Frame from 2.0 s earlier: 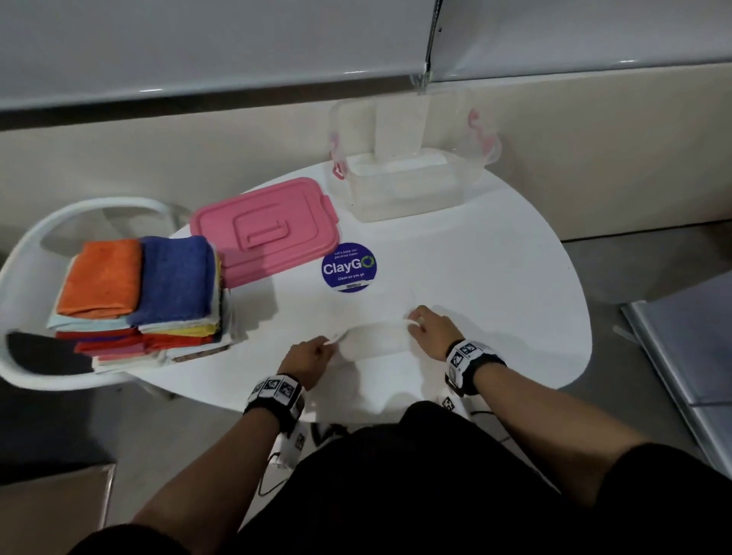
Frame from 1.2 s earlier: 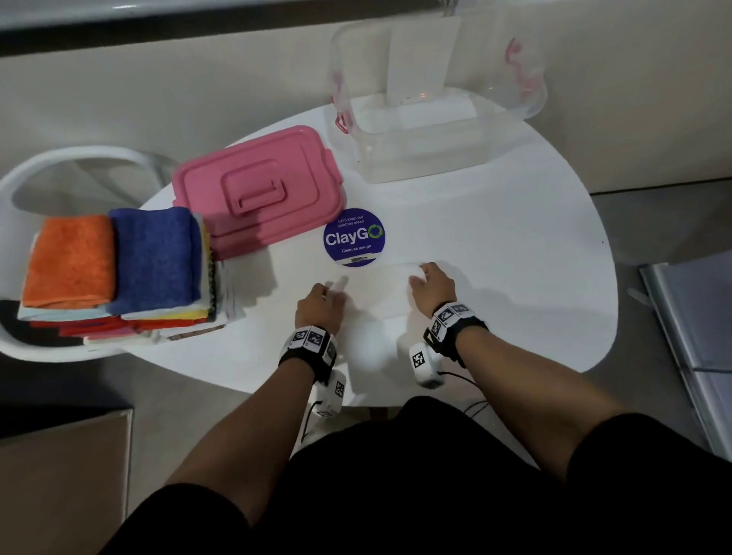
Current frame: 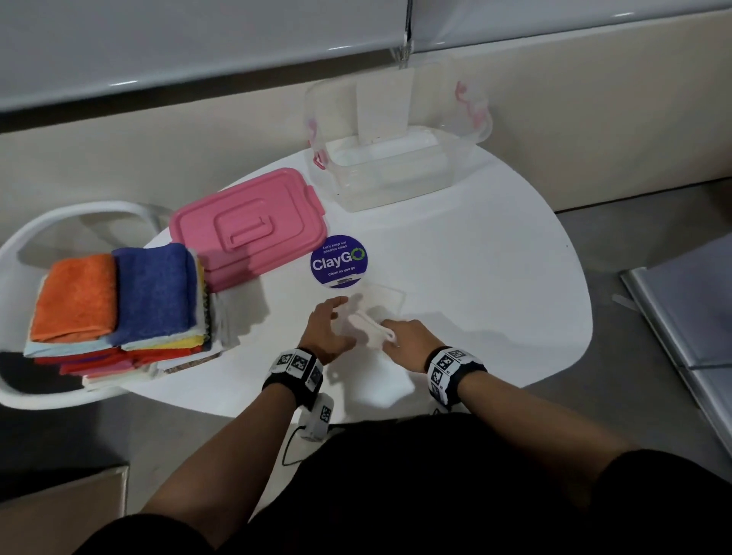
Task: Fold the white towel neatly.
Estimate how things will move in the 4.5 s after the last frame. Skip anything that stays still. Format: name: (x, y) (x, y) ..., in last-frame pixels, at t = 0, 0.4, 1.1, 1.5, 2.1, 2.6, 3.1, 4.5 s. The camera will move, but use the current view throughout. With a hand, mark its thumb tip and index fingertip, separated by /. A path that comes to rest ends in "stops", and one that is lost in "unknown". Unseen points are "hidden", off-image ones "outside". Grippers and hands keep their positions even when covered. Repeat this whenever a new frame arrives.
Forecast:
small white towel: (368, 316) (388, 309) (393, 319) (390, 316) (383, 297) (379, 299) (289, 344) hidden
left hand: (352, 343)/(347, 307) (368, 319)/(363, 316) (370, 362)/(384, 323) (382, 362)/(380, 320) (366, 297)/(355, 314) (371, 302)/(357, 312) (284, 341)/(268, 347) (311, 245)/(300, 230)
right hand: (386, 343)/(385, 338) (400, 320)/(404, 317) (432, 378)/(417, 364) (404, 332)/(407, 322) (398, 292)/(410, 305) (388, 291)/(401, 297) (303, 344)/(316, 326) (373, 204)/(393, 212)

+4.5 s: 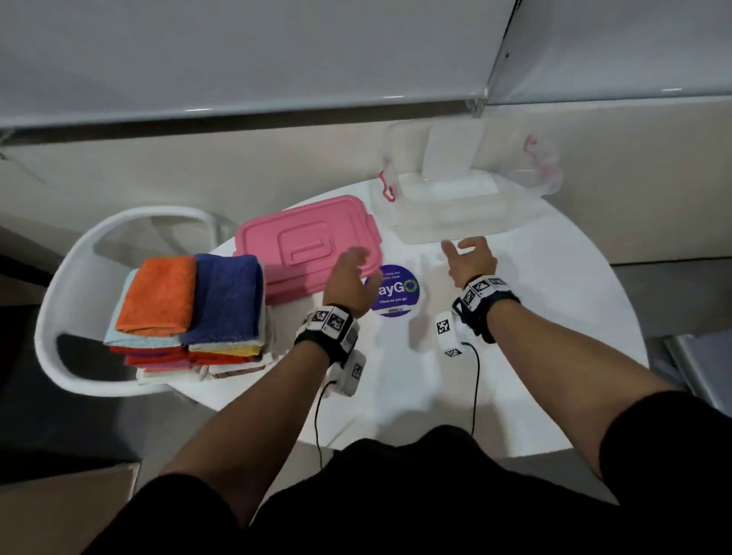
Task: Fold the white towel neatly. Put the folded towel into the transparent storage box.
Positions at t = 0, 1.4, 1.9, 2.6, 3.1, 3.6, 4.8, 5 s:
transparent storage box: (463, 181) (479, 263) (477, 275) (485, 265) stops
orange-topped towel stack: (157, 298) (157, 298) (157, 298) (168, 297) (168, 303) (94, 278) (444, 209) (452, 229)
left hand: (377, 273)/(368, 257) (429, 294)/(396, 271) (389, 292)/(341, 266) (160, 303)/(98, 301) (163, 317)/(162, 323) (90, 285)/(121, 290) (443, 218)/(422, 222) (450, 227)/(434, 243)
right hand: (440, 240)/(457, 250) (561, 293)/(600, 266) (518, 268)/(562, 233) (211, 306)/(252, 280) (191, 316)/(195, 302) (195, 308)/(190, 293) (447, 201)/(424, 213) (453, 220)/(439, 240)

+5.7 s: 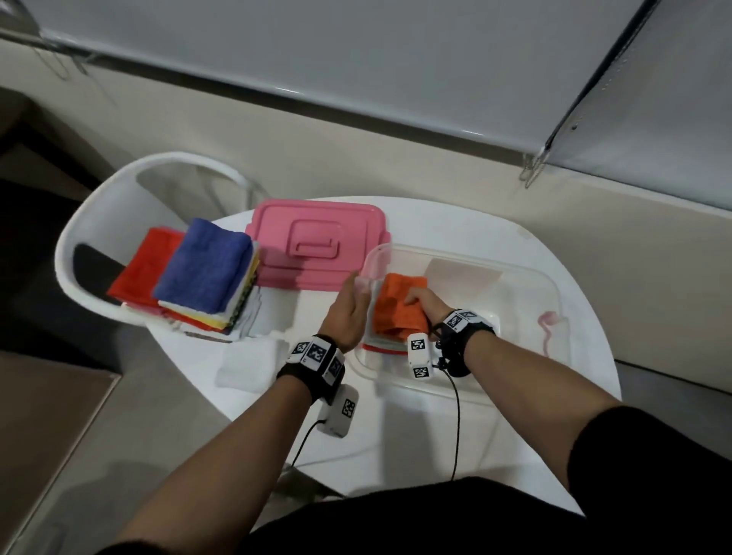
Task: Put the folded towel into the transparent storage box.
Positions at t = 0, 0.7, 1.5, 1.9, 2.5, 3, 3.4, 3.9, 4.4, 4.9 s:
small white towel: (249, 364) (249, 364) (249, 364) (259, 352) (266, 358) (387, 270) (406, 300) (391, 292) (403, 299) (403, 299)
orange-topped towel stack: (399, 307) (406, 321) (391, 332) stops
left hand: (368, 279)/(364, 271) (368, 287)/(357, 273) (357, 281)/(348, 270) (261, 354)/(269, 340) (265, 374)/(259, 354) (328, 268)/(331, 268) (361, 289)/(370, 272) (361, 292)/(362, 273) (301, 271)/(309, 253) (198, 268)/(184, 267)
right hand: (399, 305)/(399, 309) (396, 301)/(397, 291) (410, 306)/(411, 284) (313, 307)/(328, 303) (263, 387)/(285, 361) (397, 290)/(409, 272) (418, 294)/(453, 301) (404, 290)/(415, 303) (377, 236)/(400, 235) (204, 249)/(237, 265)

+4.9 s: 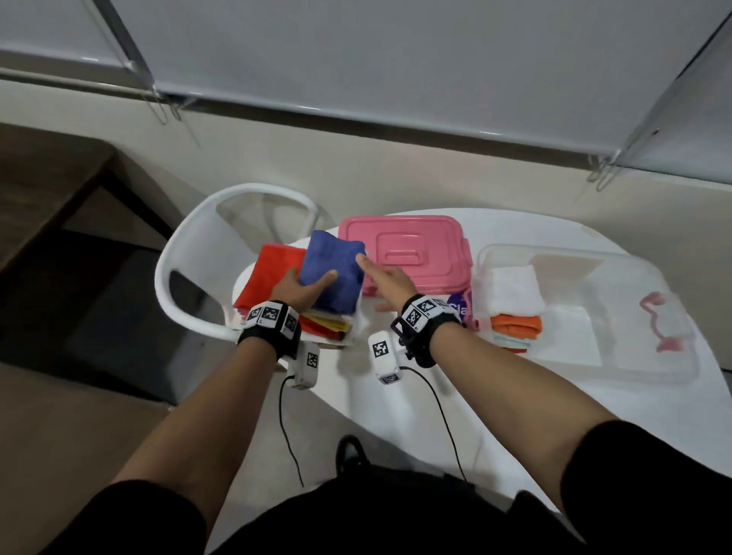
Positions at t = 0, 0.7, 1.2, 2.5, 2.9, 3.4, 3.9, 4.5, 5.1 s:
blue-topped towel stack: (333, 275) (341, 274) (357, 283) (518, 214) (664, 272) (622, 280) (598, 286) (587, 289) (574, 288)
left hand: (335, 274)/(308, 278) (347, 267)/(329, 275) (362, 281)/(344, 283) (524, 219)/(475, 189) (672, 244)/(664, 272) (542, 275)/(521, 284) (527, 284)/(522, 284) (531, 276)/(525, 280) (532, 288)/(530, 288)
right hand: (354, 253)/(366, 270) (339, 269)/(334, 283) (360, 284)/(350, 289) (547, 216)/(513, 217) (670, 273)/(624, 287) (632, 287)/(602, 319) (595, 301)/(579, 306) (654, 306)/(609, 306) (646, 288)/(618, 314)

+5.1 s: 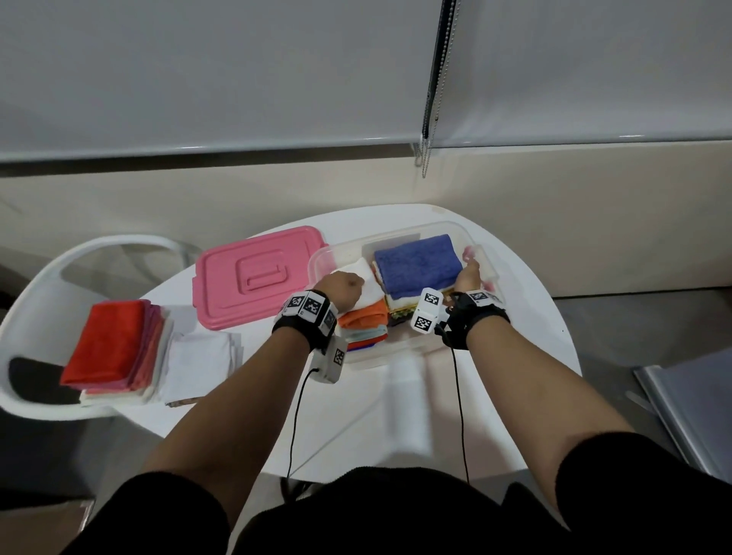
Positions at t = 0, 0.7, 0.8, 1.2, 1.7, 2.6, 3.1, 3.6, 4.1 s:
white and brown towel stack: (199, 366) (199, 366) (194, 359) (214, 378) (227, 377) (351, 269) (360, 278) (355, 282) (342, 275)
left hand: (355, 282)/(362, 281) (209, 332)/(221, 322) (200, 358)/(199, 351) (201, 387)/(193, 383) (209, 383)/(207, 378) (337, 256)/(310, 240) (359, 292)/(355, 266) (340, 270)/(346, 252) (145, 302)/(133, 293)
right hand: (464, 254)/(463, 280) (325, 222)/(342, 217) (273, 242)/(283, 236) (218, 353)/(243, 338) (231, 389)/(256, 380) (377, 258)/(386, 255) (381, 258)/(411, 244) (378, 235)/(402, 237) (246, 253)/(254, 244)

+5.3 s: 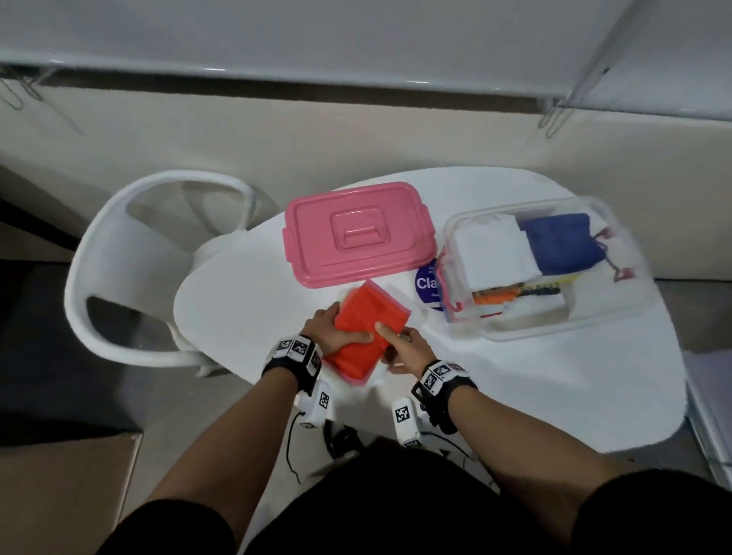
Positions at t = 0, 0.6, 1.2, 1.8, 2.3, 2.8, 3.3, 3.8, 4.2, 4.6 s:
red-topped towel stack: (365, 331) (413, 346) (403, 339) (426, 272) (610, 258) (607, 287) (584, 301) (564, 306) (546, 311) (541, 314)
left hand: (373, 334)/(347, 311) (430, 349)/(392, 329) (411, 338)/(403, 312) (437, 263)/(408, 231) (614, 288)/(560, 178) (601, 307)/(565, 267) (561, 315)/(552, 276) (554, 263)/(557, 247) (552, 259)/(558, 245) (553, 292)/(553, 291)
right hand: (371, 322)/(386, 336) (430, 340)/(434, 360) (422, 327)/(421, 329) (426, 318)/(427, 263) (627, 289)/(603, 228) (637, 294)/(612, 262) (617, 315)/(589, 270) (602, 317)/(566, 278) (581, 325)/(552, 293) (583, 329)/(546, 299)

